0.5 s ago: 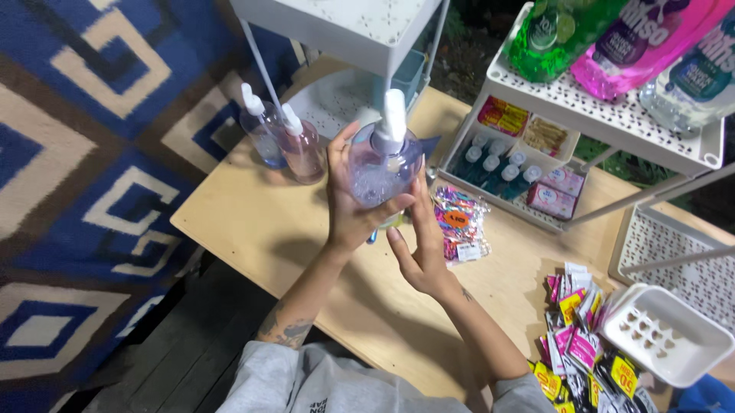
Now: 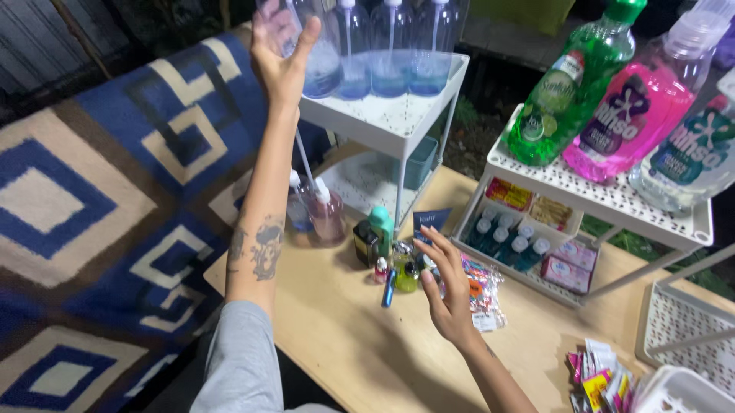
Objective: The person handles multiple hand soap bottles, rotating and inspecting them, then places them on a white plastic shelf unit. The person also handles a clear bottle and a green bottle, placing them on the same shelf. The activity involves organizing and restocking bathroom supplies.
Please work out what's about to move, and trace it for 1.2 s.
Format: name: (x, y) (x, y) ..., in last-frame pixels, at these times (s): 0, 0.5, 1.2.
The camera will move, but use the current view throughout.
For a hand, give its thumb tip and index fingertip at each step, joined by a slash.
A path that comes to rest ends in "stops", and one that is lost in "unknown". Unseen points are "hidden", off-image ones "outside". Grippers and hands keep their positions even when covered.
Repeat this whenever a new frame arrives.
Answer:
left hand: (315, 31)/(278, 6) (329, 43)/(298, 33) (328, 58)/(292, 42)
right hand: (422, 271)/(416, 242) (422, 267)/(412, 244) (405, 266)/(396, 246)

